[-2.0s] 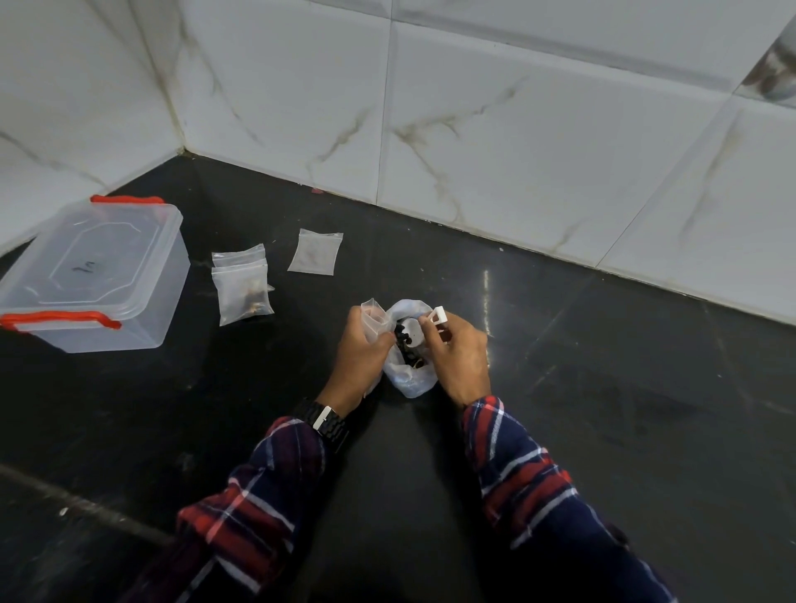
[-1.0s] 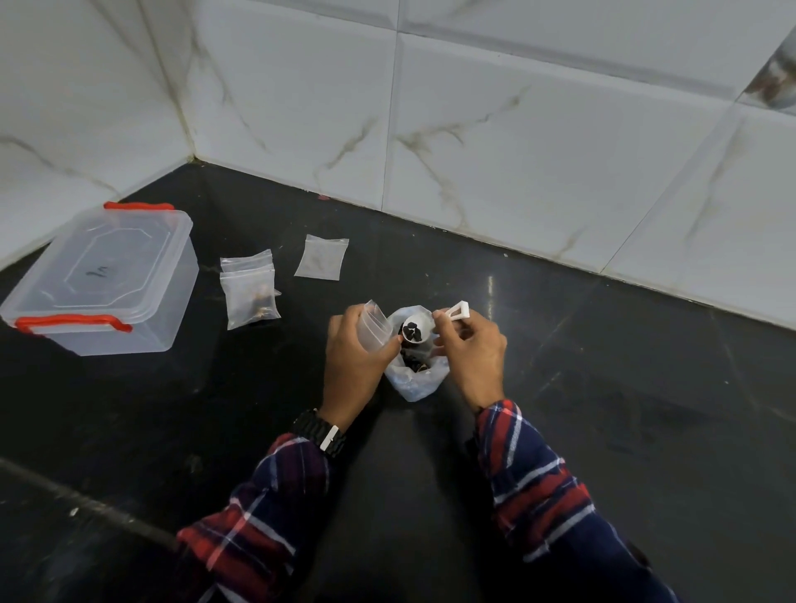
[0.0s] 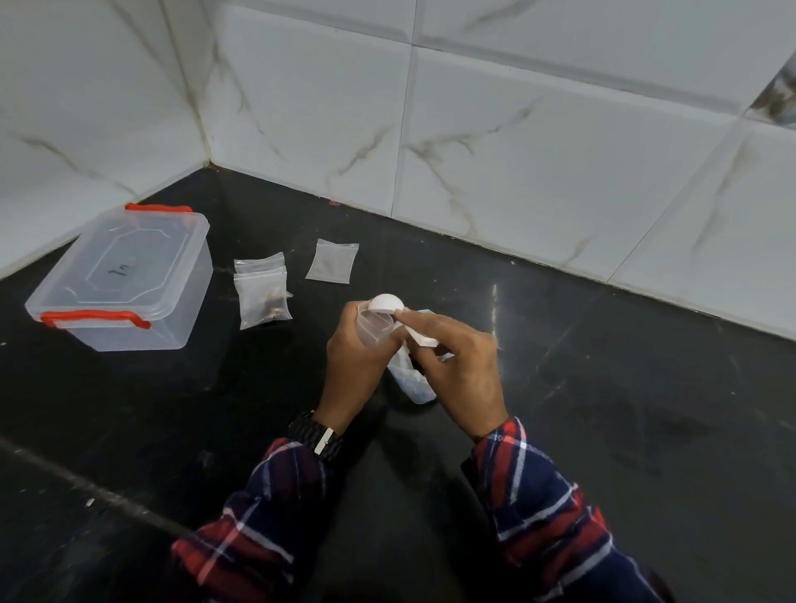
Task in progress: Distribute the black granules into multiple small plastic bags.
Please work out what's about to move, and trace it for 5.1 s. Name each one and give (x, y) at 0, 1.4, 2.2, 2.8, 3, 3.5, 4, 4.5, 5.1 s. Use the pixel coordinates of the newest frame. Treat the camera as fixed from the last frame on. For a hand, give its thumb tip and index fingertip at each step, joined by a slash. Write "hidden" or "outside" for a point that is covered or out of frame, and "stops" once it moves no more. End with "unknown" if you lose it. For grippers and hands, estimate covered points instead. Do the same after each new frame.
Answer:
white plastic measuring spoon: (405, 322) (438, 347) (448, 338) (398, 328) (397, 329) (437, 331) (429, 352) stops
small clear zip bag: (376, 331) (383, 345) (378, 340) (373, 335) (374, 336) (372, 346) (375, 349) stops
left hand: (405, 321)/(382, 304) (407, 350)/(388, 329) (407, 345)/(383, 323) (397, 330)/(380, 309) (400, 330)/(380, 308) (401, 349)/(371, 333) (390, 361)/(378, 335) (391, 356)/(377, 327) (393, 354)/(378, 326)
right hand: (411, 331)/(403, 310) (438, 341)/(434, 352) (454, 331)/(447, 336) (403, 340)/(392, 316) (409, 339)/(394, 316) (442, 330)/(434, 327) (425, 349)/(422, 353) (436, 343)/(433, 354) (429, 345)/(424, 356)

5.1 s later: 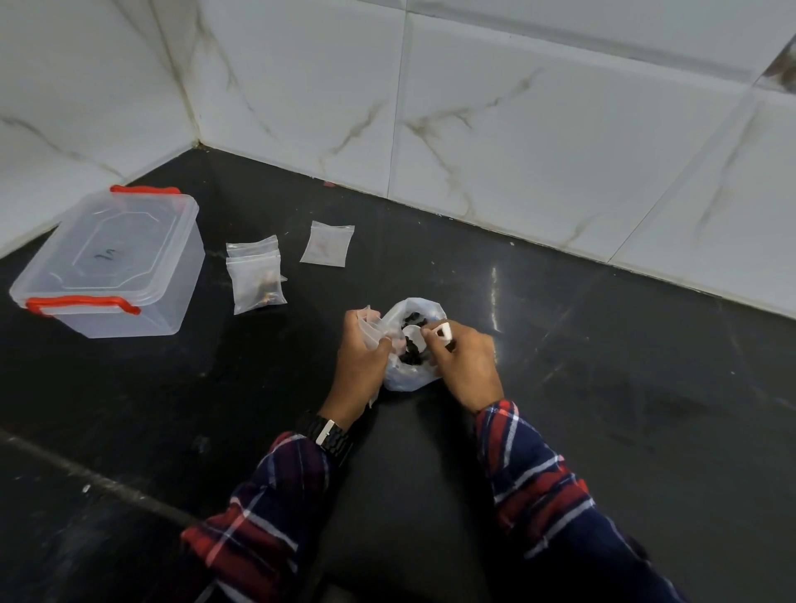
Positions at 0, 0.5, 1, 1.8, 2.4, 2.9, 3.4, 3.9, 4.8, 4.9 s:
white plastic measuring spoon: (427, 333) (438, 324) (391, 311) (428, 334) (418, 338) (424, 341) (424, 340) (422, 339) (431, 339) (431, 339)
left hand: (390, 337)/(374, 310) (391, 330)/(365, 306) (393, 316)/(368, 296) (388, 336)/(360, 319) (387, 326)/(365, 311) (386, 337)/(371, 313) (383, 332)/(369, 312) (388, 332)/(375, 310) stops
right hand: (426, 329)/(422, 339) (443, 316)/(434, 323) (399, 320)/(385, 300) (429, 332)/(422, 333) (420, 354)/(409, 336) (419, 335)/(424, 350) (422, 334)/(422, 349) (423, 335)/(417, 340) (436, 328)/(428, 339) (435, 328)/(427, 339)

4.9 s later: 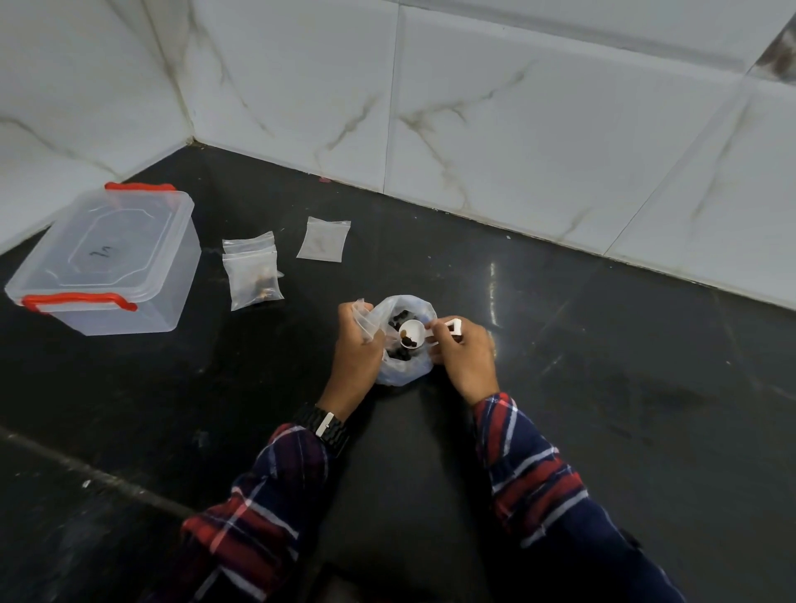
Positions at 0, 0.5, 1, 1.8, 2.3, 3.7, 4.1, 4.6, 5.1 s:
white plastic measuring spoon: (428, 332) (423, 306) (419, 287) (413, 293) (406, 334) (399, 338) stops
small clear zip bag: (367, 323) (368, 318) (368, 315) (351, 310) (340, 316) (368, 344) (368, 347) (365, 344) (347, 336)
left hand: (386, 324)/(370, 303) (399, 319)/(370, 293) (388, 319)/(368, 291) (372, 302)/(345, 293) (348, 295)/(352, 289) (342, 311)/(353, 313) (350, 315)/(354, 318) (341, 308)/(356, 310) (313, 295)/(337, 300)
right hand: (432, 321)/(424, 332) (430, 291)/(421, 305) (426, 281)/(414, 280) (419, 297)/(413, 282) (397, 343)/(403, 325) (379, 306)/(376, 314) (371, 310)/(368, 321) (361, 304)/(359, 315) (359, 300)/(354, 308)

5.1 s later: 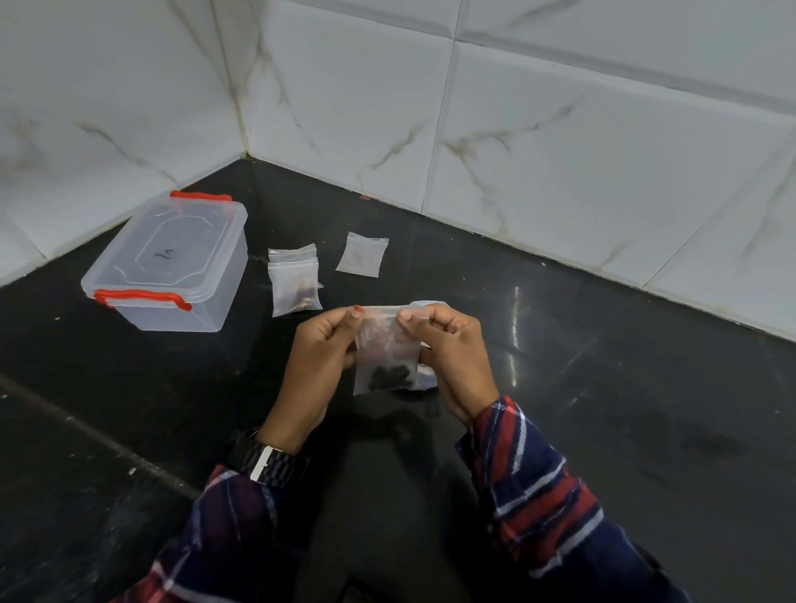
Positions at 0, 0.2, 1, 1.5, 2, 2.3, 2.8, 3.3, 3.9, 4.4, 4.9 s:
small clear zip bag: (387, 351) (370, 345) (304, 306) (302, 307) (290, 302) stops
small clear zip bag: (362, 255) (362, 255) (362, 255) (362, 255) (360, 253) (370, 257) (370, 254) (375, 264) (376, 332) (367, 315) (362, 316)
left hand: (358, 309)/(381, 315) (341, 301)/(361, 309) (300, 310)/(280, 270) (295, 307)/(283, 285) (343, 243)/(334, 231) (362, 248)/(351, 235) (352, 243)/(346, 230) (365, 266)/(367, 242) (365, 322)/(367, 294) (371, 320)/(374, 316) (378, 321)/(388, 320)
right hand: (402, 316)/(397, 324) (391, 308)/(382, 320) (328, 309)/(314, 300) (311, 312)/(308, 290) (359, 242)/(362, 232) (374, 251)/(385, 245) (382, 255)/(390, 246) (390, 268)/(387, 263) (399, 308)/(403, 311) (378, 329)/(378, 330) (383, 321)/(384, 327)

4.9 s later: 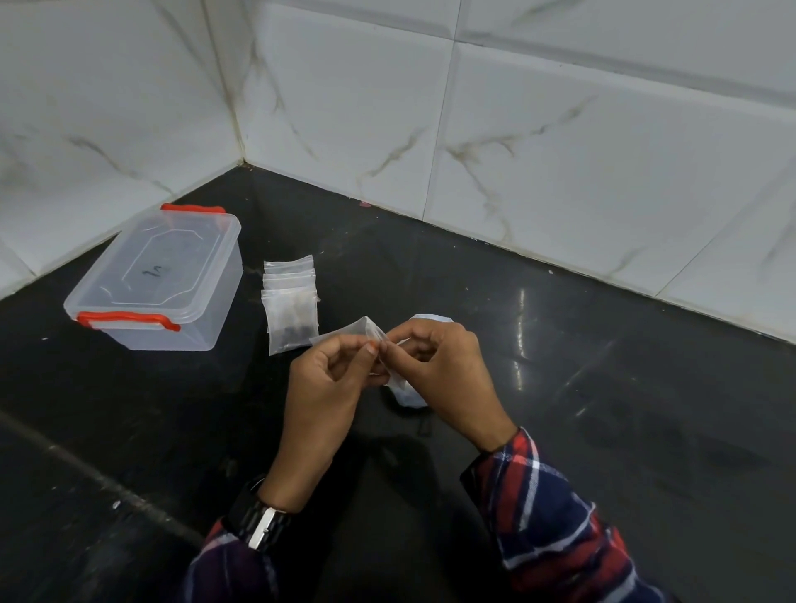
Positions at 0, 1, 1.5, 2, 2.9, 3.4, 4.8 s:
white plastic measuring spoon: (432, 370) (432, 370) (432, 370) (437, 376) (436, 363) (436, 356) (447, 352)
small clear zip bag: (358, 337) (376, 355) (386, 364) (391, 363) (385, 359) (380, 354) (377, 359)
left hand: (375, 344)/(385, 343) (406, 396)/(379, 305) (422, 367)/(396, 330) (422, 372)/(391, 338) (416, 360)/(380, 343) (404, 358)/(376, 338) (407, 362)/(376, 331)
right hand: (380, 345)/(381, 351) (402, 347)/(391, 347) (403, 347)/(396, 340) (450, 356)/(426, 345) (435, 361)/(431, 367) (441, 371)/(428, 348) (459, 340)/(449, 346)

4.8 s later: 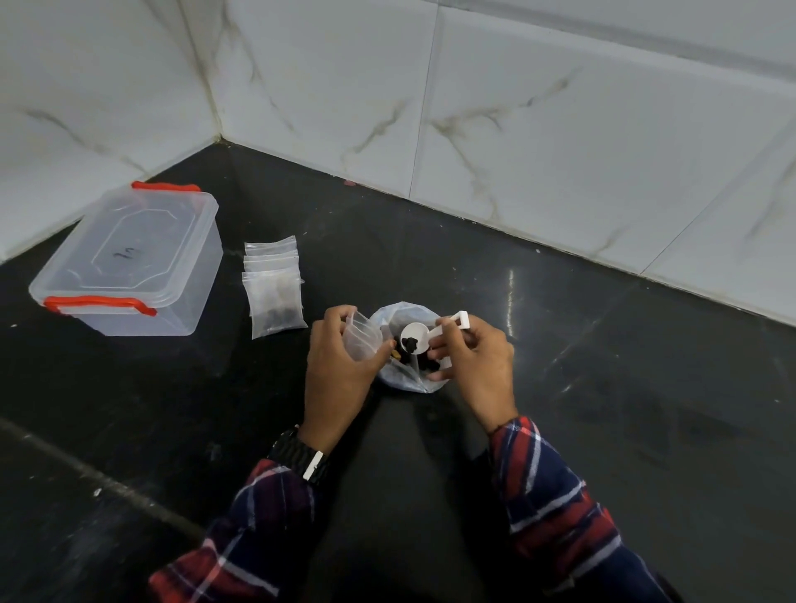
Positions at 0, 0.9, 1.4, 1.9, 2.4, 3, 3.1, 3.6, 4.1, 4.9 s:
white plastic measuring spoon: (433, 332) (395, 336) (409, 329) (425, 331) (419, 334) (423, 331) (421, 331) (431, 330) (399, 332) (424, 338)
left hand: (392, 343)/(360, 312) (399, 336)/(379, 320) (404, 333)/(373, 316) (395, 352)/(362, 336) (385, 353)/(370, 331) (384, 345)/(365, 325) (387, 342)/(368, 324) (392, 346)/(368, 327) (400, 341)/(374, 326) (393, 343)/(355, 330)
right hand: (444, 320)/(434, 326) (408, 361)/(392, 324) (415, 345)/(411, 316) (430, 337)/(421, 323) (419, 337)/(413, 334) (426, 328)/(421, 341) (422, 329)/(418, 342) (441, 319)/(432, 330) (406, 340)/(393, 322) (429, 338)/(418, 334)

